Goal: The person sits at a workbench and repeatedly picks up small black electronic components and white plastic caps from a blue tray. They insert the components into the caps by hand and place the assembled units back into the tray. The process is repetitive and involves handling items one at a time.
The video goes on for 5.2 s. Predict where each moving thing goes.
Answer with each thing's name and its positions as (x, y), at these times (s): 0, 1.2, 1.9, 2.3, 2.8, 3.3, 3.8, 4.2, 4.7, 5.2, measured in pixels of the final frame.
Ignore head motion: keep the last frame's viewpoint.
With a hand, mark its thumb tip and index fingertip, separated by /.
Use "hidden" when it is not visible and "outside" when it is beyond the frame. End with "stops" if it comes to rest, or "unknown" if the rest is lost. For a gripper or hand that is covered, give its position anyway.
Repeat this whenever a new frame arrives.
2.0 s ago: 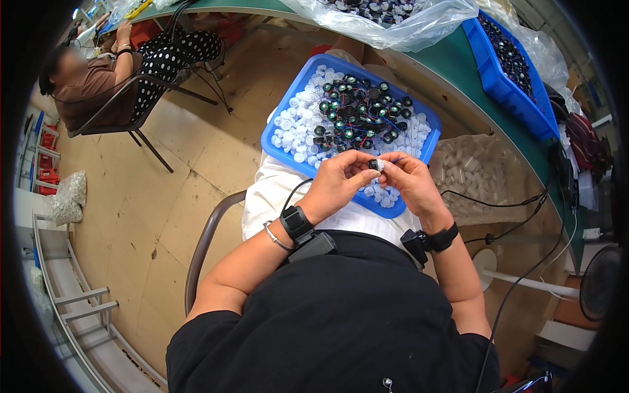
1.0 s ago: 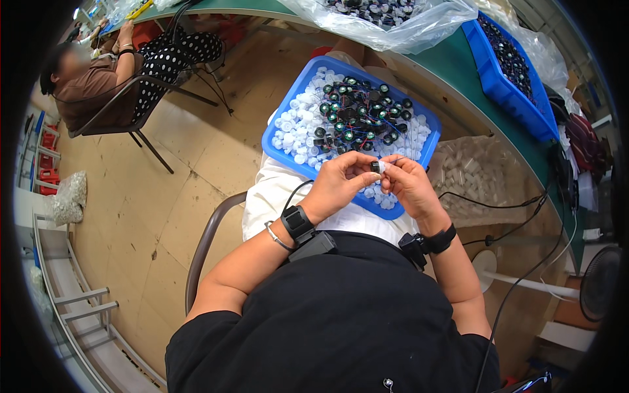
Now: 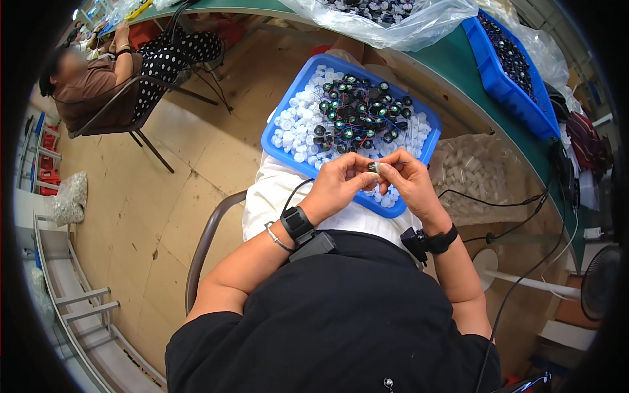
white plastic cap: (377, 167) (376, 169) (381, 161) (375, 163) (392, 6) hidden hidden hidden hidden hidden
black wired electronic component: hidden hidden hidden hidden hidden (343, 147) (367, 154) (384, 176) hidden hidden
white plastic cap: hidden hidden hidden hidden hidden hidden hidden (355, 172) (375, 161) (368, 158)
left hand: (373, 176)/(374, 167) (373, 175)/(374, 168) (367, 158)/(382, 169) (367, 160)/(381, 171) (387, 14)/(399, 27) (338, 126)/(340, 128) (336, 179)/(341, 170) (355, 173)/(351, 169) (366, 157)/(375, 154) (359, 154)/(369, 149)
right hand: (382, 166)/(380, 166) (382, 171)/(375, 160) (373, 173)/(381, 144) (375, 175)/(379, 160) (386, 161)/(389, 151) (358, 164)/(353, 153) (370, 160)/(374, 156) (383, 164)/(384, 166) (392, 157)/(390, 153) (385, 164)/(388, 165)

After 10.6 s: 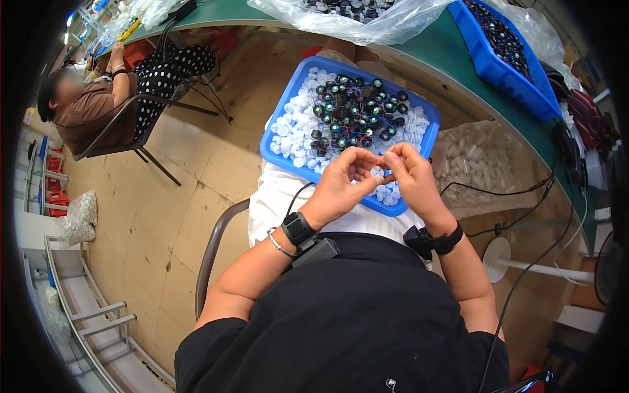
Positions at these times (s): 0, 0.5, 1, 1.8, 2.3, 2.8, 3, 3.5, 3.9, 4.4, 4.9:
black wired electronic component: (386, 171) (382, 167) (379, 163) (375, 167) (370, 158) (372, 162) (369, 160) (375, 177) (376, 176) hidden hidden
white plastic cap: (377, 173) (378, 164) (385, 163) (380, 168) (376, 157) (376, 162) (374, 157) (373, 161) (371, 164) hidden hidden
left hand: (380, 181)/(376, 159) (371, 162)/(368, 152) (377, 171)/(377, 156) (374, 177)/(375, 163) (368, 163)/(373, 160) (371, 167)/(374, 163) (364, 160)/(372, 164) (368, 165)/(379, 178) (367, 162)/(384, 176) (373, 29)/(380, 38) (332, 109)/(332, 115)
right hand: (389, 154)/(385, 158) (385, 161)/(389, 159) (388, 153)/(387, 159) (382, 156)/(383, 165) (389, 149)/(382, 156) (385, 153)/(380, 159) (386, 154)/(379, 149) (373, 182)/(379, 170) (371, 184)/(376, 165) (381, 166)/(383, 156) (352, 172)/(345, 160)

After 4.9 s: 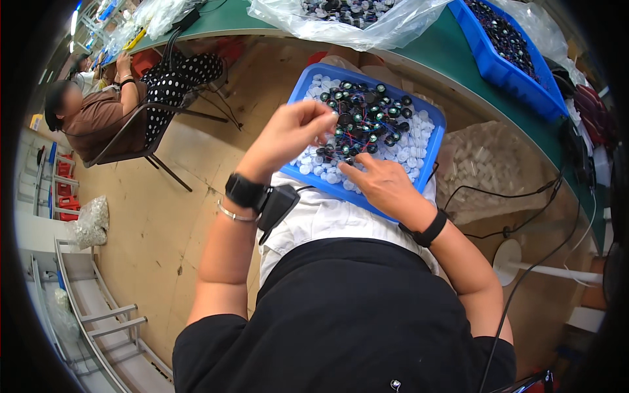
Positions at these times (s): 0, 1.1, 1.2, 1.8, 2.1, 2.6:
black wired electronic component: (349, 161) (394, 175) (394, 176) (404, 174) (401, 179) hidden
white plastic cap: hidden (377, 176) (378, 176) (377, 169) (370, 167) (365, 169)
left hand: (335, 117)/(335, 122) (378, 174)/(384, 165) (380, 176)/(387, 166) (371, 170)/(379, 157) (363, 166)/(373, 157) (359, 161)/(369, 159)
right hand: (358, 178)/(350, 166) (398, 161)/(389, 155) (398, 160)/(389, 154) (389, 169)/(385, 166) (386, 172)/(389, 169) (388, 174)/(393, 172)

